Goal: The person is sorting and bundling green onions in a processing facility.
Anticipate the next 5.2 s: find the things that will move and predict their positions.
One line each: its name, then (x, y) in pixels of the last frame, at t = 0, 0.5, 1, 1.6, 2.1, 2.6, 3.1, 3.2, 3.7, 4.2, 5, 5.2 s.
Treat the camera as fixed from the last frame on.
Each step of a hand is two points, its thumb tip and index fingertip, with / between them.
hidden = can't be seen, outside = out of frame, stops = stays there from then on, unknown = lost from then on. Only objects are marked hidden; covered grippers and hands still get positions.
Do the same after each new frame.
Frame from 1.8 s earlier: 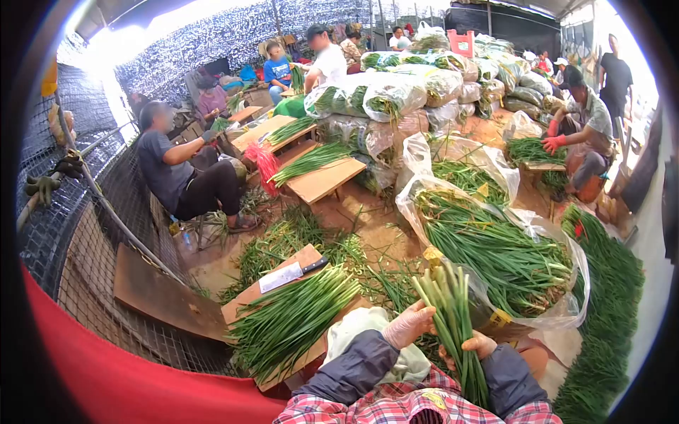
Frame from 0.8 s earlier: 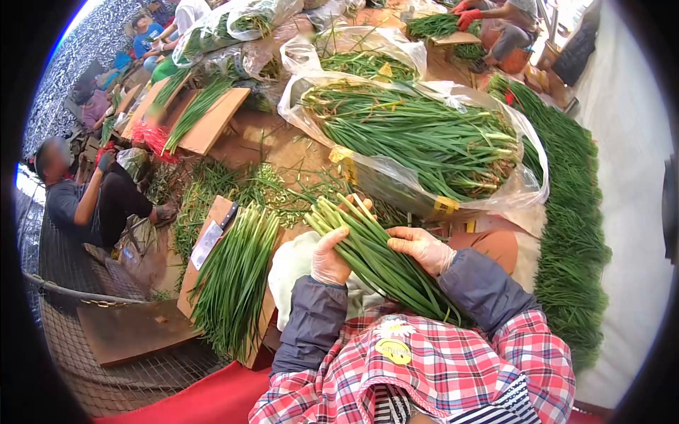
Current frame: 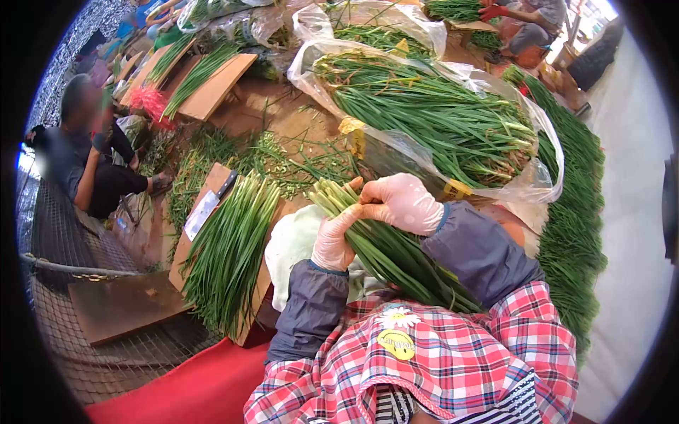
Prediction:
bunch of green onions: (387, 249) (262, 196) (288, 205) (294, 208) (311, 208) (290, 200) (301, 204) (300, 206) (266, 209) (266, 200) (289, 200) (203, 172)
left hand: (355, 206)/(356, 181) (174, 219)/(171, 208) (172, 231)/(167, 212) (187, 221)/(182, 201) (232, 204)/(224, 179) (170, 220)/(167, 205) (166, 235)/(159, 218) (165, 236)/(157, 217) (141, 248)/(130, 228) (145, 227)/(139, 207) (353, 294)/(368, 272) (308, 278)/(316, 251)
right hand: (361, 214)/(366, 201) (440, 252)/(441, 247) (438, 172)/(421, 170) (364, 196)/(363, 183) (402, 151)/(383, 148) (414, 256)/(415, 249) (431, 169)/(428, 165) (410, 184)/(404, 173) (420, 255)/(416, 254) (407, 222)/(398, 203) (312, 212)/(276, 220) (228, 213)/(217, 204)

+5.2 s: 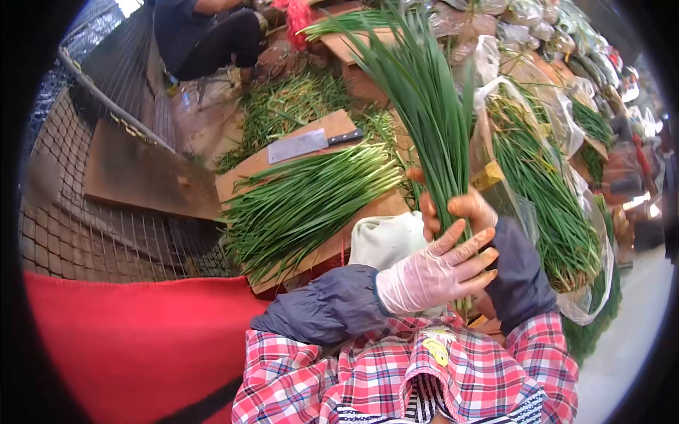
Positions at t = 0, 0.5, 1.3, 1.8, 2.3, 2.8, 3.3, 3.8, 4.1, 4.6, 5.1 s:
bunch of green onions: (437, 148) (312, 180) hidden hidden hidden hidden hidden hidden hidden hidden hidden
bunch of green onions: hidden hidden hidden hidden (527, 169) (540, 173) (529, 193) (565, 216) (624, 239) (507, 226) (455, 232)
left hand: (459, 285)/(487, 272) (337, 197)/(319, 160) (348, 201)/(337, 161) (361, 208)/(347, 161) (489, 170)/(495, 154) (522, 148)/(508, 131) (516, 168)/(508, 152) (500, 86)/(495, 92) (510, 111)/(507, 99) (498, 273)/(494, 240) (435, 260)/(450, 255)
right hand: (456, 206)/(414, 177) (340, 191)/(321, 161) (504, 222)/(509, 194) (504, 153)/(508, 135) (505, 157)/(510, 134) (540, 174)/(544, 150) (528, 206)/(553, 174) (556, 240)/(554, 213) (641, 233)/(638, 210) (511, 216)/(528, 182) (506, 224)/(511, 206)

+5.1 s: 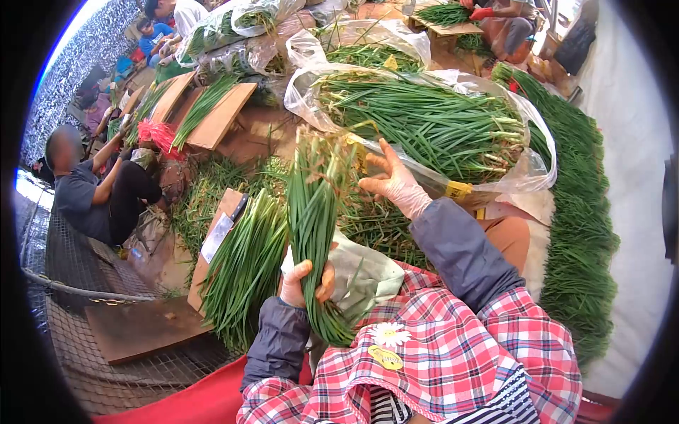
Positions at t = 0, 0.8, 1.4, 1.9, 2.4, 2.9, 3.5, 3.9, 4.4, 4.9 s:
bunch of green onions: (313, 228) (330, 266) (326, 257) (333, 260) (334, 260) (294, 265) (318, 266) (326, 266) (310, 263) (327, 265)
left hand: (303, 266)/(334, 247) (327, 310)/(335, 297) (325, 308)/(331, 298) (334, 310)/(338, 298) (334, 304)/(339, 289) (292, 319)/(305, 308) (312, 315)/(325, 301) (322, 315)/(332, 299) (308, 310)/(303, 282) (316, 321)/(315, 292)
right hand: (362, 179)/(366, 157) (361, 207)/(362, 197) (365, 207)/(364, 207) (367, 218)/(361, 229) (358, 223)/(358, 224) (414, 204)/(417, 204) (365, 188)/(359, 172) (365, 192)/(367, 187) (368, 210)/(356, 173) (381, 184)/(383, 181)

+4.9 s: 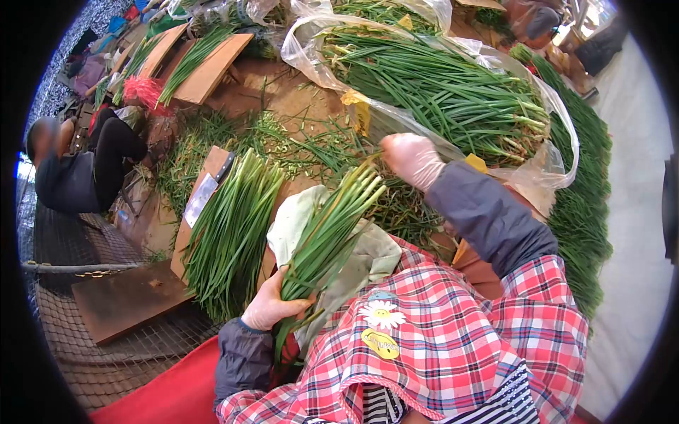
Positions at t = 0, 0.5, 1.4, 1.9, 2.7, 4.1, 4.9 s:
bunch of green onions: (321, 242) (325, 224) (324, 224) (313, 233) (303, 243) (321, 223) (325, 217)
left hand: (307, 306)/(306, 271) (294, 280)/(296, 235) (282, 269)/(297, 226) (269, 263)/(285, 230) (273, 250)/(295, 225) (302, 278)/(304, 243) (325, 260)/(326, 247)
right hand: (387, 152)/(390, 149) (370, 183)/(375, 161) (381, 187)/(374, 175) (389, 176)/(391, 177) (360, 205)/(375, 201) (408, 147)/(403, 151) (368, 277)/(366, 278)

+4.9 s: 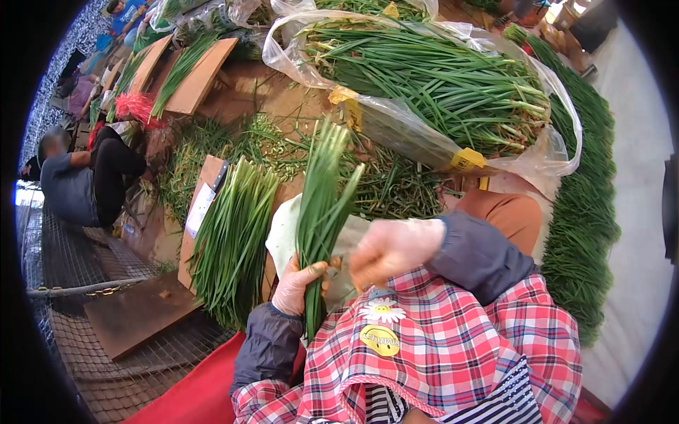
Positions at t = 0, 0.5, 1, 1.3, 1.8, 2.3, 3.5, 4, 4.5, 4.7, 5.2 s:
bunch of green onions: (318, 223) (323, 219) (319, 226) (324, 223) (323, 229) (304, 242) (344, 203) (353, 202) (368, 206) (375, 206) (387, 207)
left hand: (321, 266)/(323, 253) (325, 256)/(338, 255) (311, 271)/(327, 260) (311, 273)/(328, 262) (306, 278)/(328, 271) (286, 291)/(309, 282) (339, 247)/(321, 206) (339, 252)/(329, 218) (347, 257)/(341, 222) (351, 253)/(346, 219) (356, 252)/(360, 220)
right hand: (361, 286)/(361, 285) (340, 165)/(341, 161) (378, 176)/(378, 172) (383, 165)/(385, 161) (363, 191)/(355, 179) (421, 159)/(422, 155) (368, 153)/(345, 159) (394, 140)/(364, 144) (467, 129)/(379, 110) (475, 145)/(401, 115) (410, 139)/(400, 135)

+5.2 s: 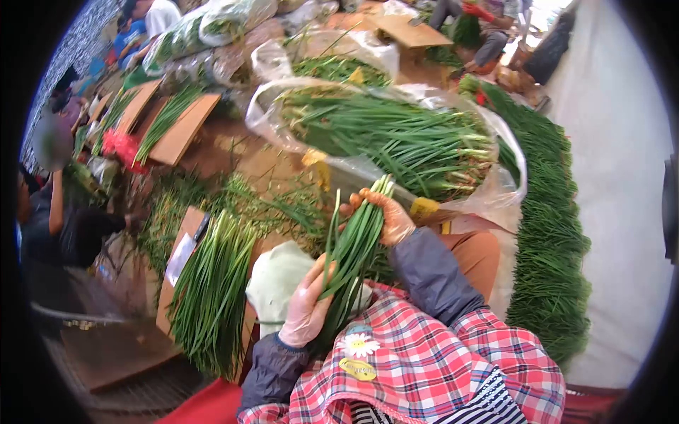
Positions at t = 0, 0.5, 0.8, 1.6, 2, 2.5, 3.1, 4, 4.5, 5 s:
bunch of green onions: (353, 252) (398, 268) (376, 262) (397, 160) (293, 250) (119, 257) (173, 298) (189, 313) stops
left hand: (329, 292)/(330, 263) (322, 283)/(337, 259) (334, 306)/(363, 292) (289, 274)/(289, 255) (340, 229)/(300, 172) (193, 244)/(168, 186) (203, 256)/(179, 245) (222, 272)/(204, 256) (224, 262)/(204, 247) (226, 265)/(209, 251)
right hand: (370, 194)/(362, 191) (390, 188)/(380, 186) (400, 180)/(386, 176) (412, 63)/(404, 42) (283, 189)/(276, 170) (152, 125)/(149, 117) (208, 223)/(206, 227) (186, 316)/(182, 307) (215, 321)/(209, 318) (196, 302)/(195, 292)

